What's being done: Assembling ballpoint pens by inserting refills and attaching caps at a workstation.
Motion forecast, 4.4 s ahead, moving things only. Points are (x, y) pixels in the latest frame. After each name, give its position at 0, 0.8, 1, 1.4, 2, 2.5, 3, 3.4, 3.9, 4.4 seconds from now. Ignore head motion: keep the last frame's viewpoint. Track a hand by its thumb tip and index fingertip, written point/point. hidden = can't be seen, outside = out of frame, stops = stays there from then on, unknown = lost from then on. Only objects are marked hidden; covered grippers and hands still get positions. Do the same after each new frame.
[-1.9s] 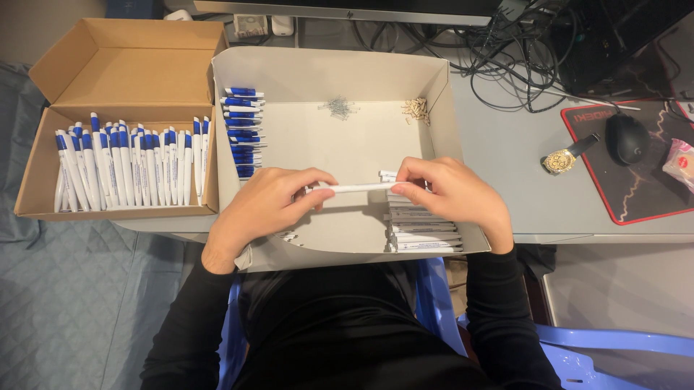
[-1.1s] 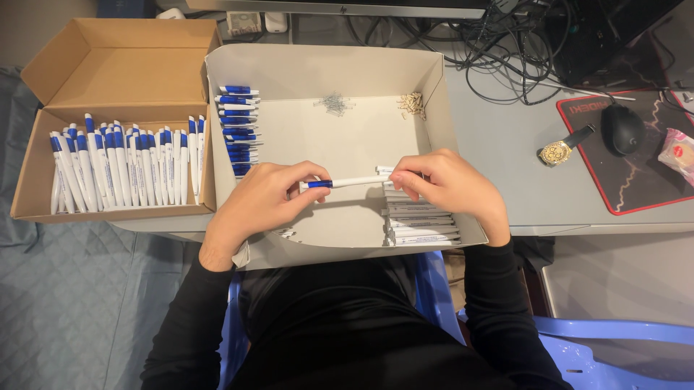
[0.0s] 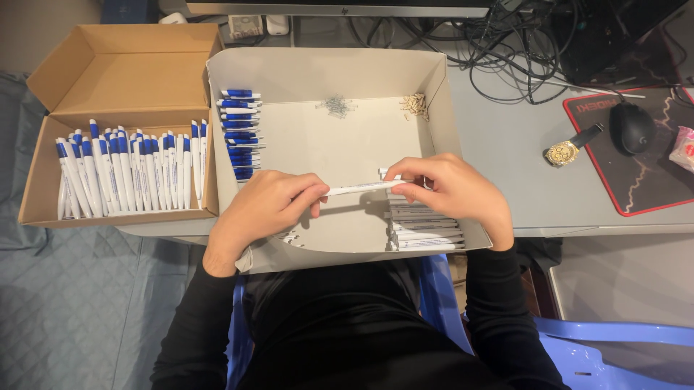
white pen barrel: (367, 187) (369, 182) (369, 182) (369, 183) (371, 184) (371, 184) (369, 184) (373, 184) (377, 180) (376, 171)
blue pen cap with white clip: (323, 193) (322, 186) (322, 185) (322, 186) (331, 190) (325, 189) (324, 187) (330, 188) (331, 182) (304, 157)
left hand: (323, 186)/(317, 209) (320, 199)/(328, 178) (322, 197)/(329, 182) (323, 192)/(330, 191) (321, 185)/(319, 204) (323, 202)/(329, 182) (323, 192)/(329, 192) (322, 188)/(326, 198) (317, 182)/(325, 194) (295, 161)/(312, 160)
right hand: (397, 189)/(387, 183) (400, 176)/(402, 194) (401, 176)/(401, 193) (400, 182)/(396, 188) (399, 188)/(393, 179) (400, 177)/(405, 194) (400, 183)/(399, 189) (401, 186)/(398, 183) (402, 186)/(398, 180) (406, 177)/(397, 179)

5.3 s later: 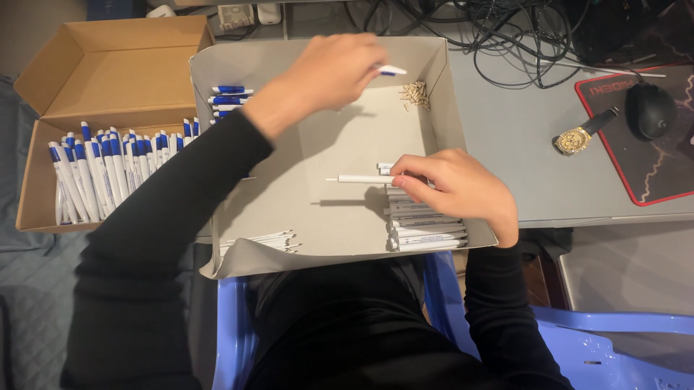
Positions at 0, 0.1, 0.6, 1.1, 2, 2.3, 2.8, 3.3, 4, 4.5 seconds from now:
white pen barrel: (372, 179) (371, 180) (371, 180) (370, 180) (370, 180) (369, 180) (369, 181) (369, 187) (404, 183) (397, 184)
blue pen cap with white clip: (389, 70) (403, 69) (417, 75) (280, 79) (257, 120) stops
left hand: (376, 67)/(373, 74) (379, 62)/(381, 71) (392, 61)/(402, 71) (254, 67)/(259, 75) (209, 84)/(222, 94) (250, 90)/(258, 100) (247, 111)/(249, 125) (332, 197)/(328, 195) (342, 187)/(370, 180) (328, 181)/(365, 165)
right hand: (399, 179)/(400, 186) (401, 179)/(401, 186) (399, 179)/(401, 186) (398, 180)/(399, 187) (397, 181)/(399, 190) (397, 181)/(398, 189) (396, 182)/(398, 190) (397, 181)/(397, 190) (392, 195)/(391, 185) (392, 188)/(377, 182)

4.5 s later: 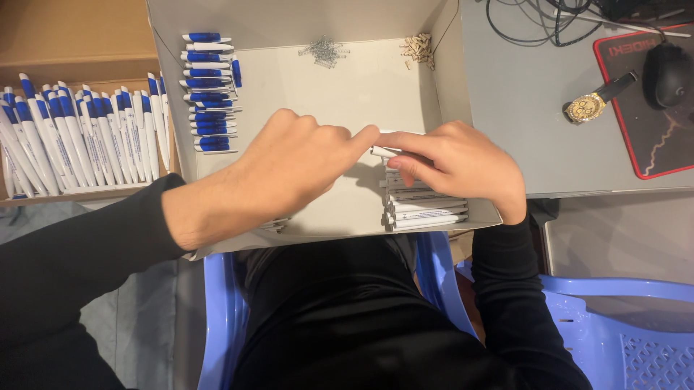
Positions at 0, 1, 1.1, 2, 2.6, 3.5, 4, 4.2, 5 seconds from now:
white pen barrel: (159, 130) (159, 130) (159, 130) (159, 130) (159, 130) (159, 130) (159, 130) (155, 128) (296, 158)
blue pen cap with white clip: (153, 85) (153, 85) (153, 85) (153, 85) (153, 85) (153, 85) (153, 85) (150, 79) (226, 159)
left hand: (322, 150)/(364, 132) (265, 178)/(314, 150) (260, 174)/(295, 158) (209, 180)/(215, 193) (125, 96)/(133, 85) (159, 111)/(142, 101) (163, 109)/(143, 96) (158, 113)/(144, 97) (290, 174)/(275, 160)
right hand: (394, 160)/(376, 152) (402, 155)/(378, 146) (405, 153)/(380, 148) (342, 33)/(350, 39) (329, 29)/(333, 33) (409, 211)/(395, 204) (414, 222)/(413, 216) (415, 222)/(413, 214) (366, 181)/(340, 124)

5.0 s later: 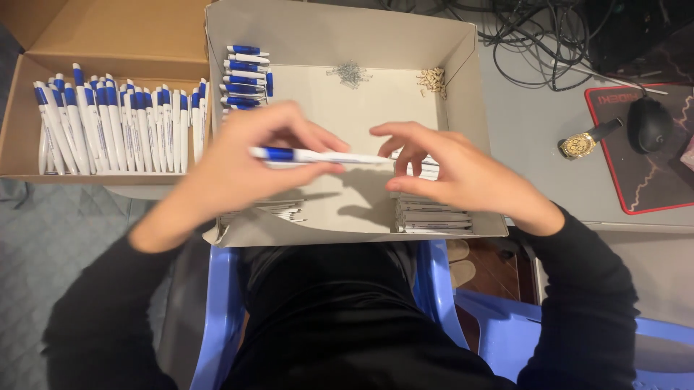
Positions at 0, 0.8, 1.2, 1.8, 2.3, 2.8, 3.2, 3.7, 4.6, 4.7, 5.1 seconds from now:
white pen barrel: (339, 158) (384, 158) (384, 157) (383, 163) stops
blue pen cap with white clip: (275, 154) (337, 158) (337, 156) (338, 163) stops
left hand: (332, 172)/(322, 158) (325, 173)/(334, 150) (331, 173)/(341, 152) (327, 168)/(340, 159) (325, 166)/(335, 169) (323, 163)/(326, 175) (325, 162)/(316, 181) (333, 181)/(341, 154) (324, 168)/(334, 167) (325, 167)/(334, 168) (324, 165)/(324, 179)
right hand: (391, 188)/(372, 136) (410, 159)/(395, 163) (413, 158)/(400, 168) (413, 155)/(419, 181) (415, 156)/(415, 177) (414, 158)/(412, 174) (413, 164)/(400, 164) (416, 154)/(413, 176) (416, 163)/(405, 168) (417, 164)/(404, 166) (415, 169)/(404, 161)

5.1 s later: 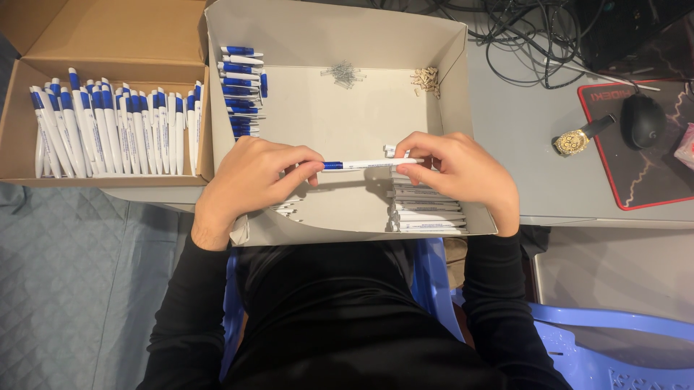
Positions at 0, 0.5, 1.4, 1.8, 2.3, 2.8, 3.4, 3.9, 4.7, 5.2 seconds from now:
left hand: (317, 165)/(317, 179) (321, 177)/(330, 153) (317, 163)/(315, 182) (319, 163)/(325, 172) (319, 171)/(325, 158) (317, 166)/(325, 161) (318, 163)/(309, 183) (318, 174)/(324, 156) (316, 159)/(316, 169) (310, 151)/(302, 178)
right hand: (408, 169)/(397, 161) (408, 157)/(405, 174) (408, 166)/(398, 164) (408, 161)/(399, 165) (410, 155)/(411, 177) (408, 162)/(402, 168) (408, 168)/(399, 163) (410, 155)/(408, 174) (410, 164)/(398, 161) (409, 169)/(399, 160)

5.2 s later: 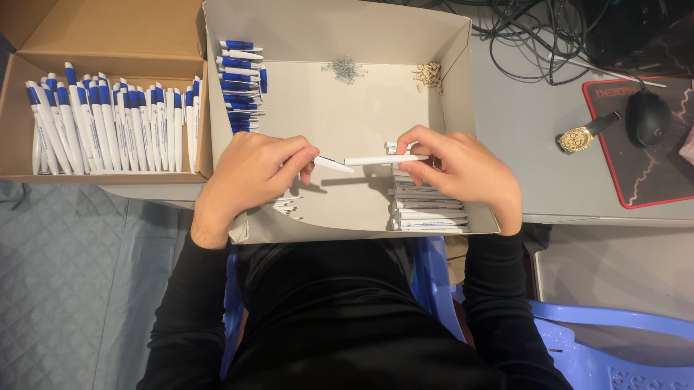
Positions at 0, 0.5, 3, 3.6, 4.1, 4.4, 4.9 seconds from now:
blue pen cap with white clip: (330, 163) (316, 140) (269, 39) hidden hidden hidden hidden
left hand: (310, 148)/(302, 175) (296, 137)/(309, 134) (248, 28)/(249, 28) (236, 112)/(227, 114) (207, 104)/(215, 126) (217, 121)/(227, 133) (317, 169)/(317, 143)

